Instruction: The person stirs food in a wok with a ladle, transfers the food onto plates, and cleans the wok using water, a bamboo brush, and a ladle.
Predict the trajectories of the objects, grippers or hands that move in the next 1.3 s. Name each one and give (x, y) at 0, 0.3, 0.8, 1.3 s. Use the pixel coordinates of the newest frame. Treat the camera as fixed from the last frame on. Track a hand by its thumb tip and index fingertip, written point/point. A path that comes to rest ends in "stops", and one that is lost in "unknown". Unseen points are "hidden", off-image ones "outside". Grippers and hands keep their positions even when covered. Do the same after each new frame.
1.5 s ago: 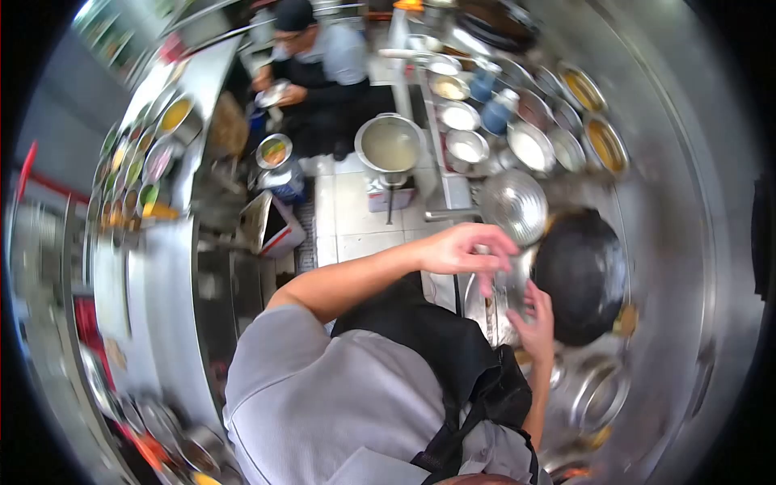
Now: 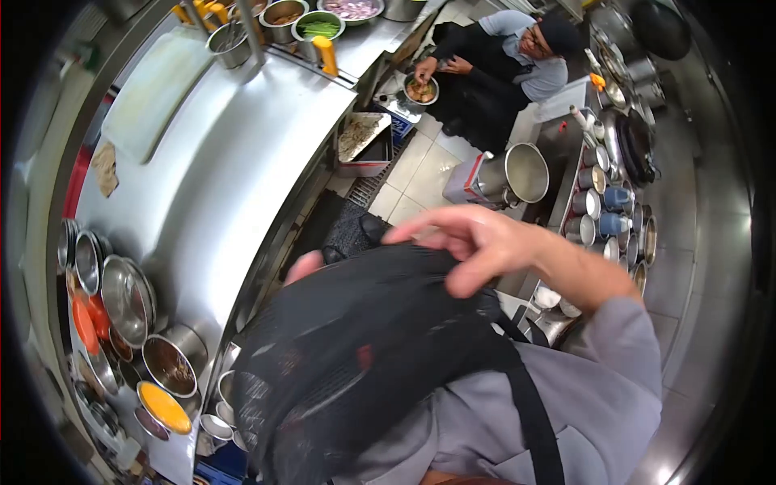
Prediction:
black mesh bag: (352, 352) (264, 432) (296, 407) (329, 379)
left hand: (328, 257)/(346, 226) (290, 259)/(296, 227) (278, 287)/(279, 256) (263, 297)/(273, 259)
right hand: (451, 296)/(390, 243) (382, 405)/(264, 335) (438, 356)/(281, 314) (321, 245)/(279, 235)

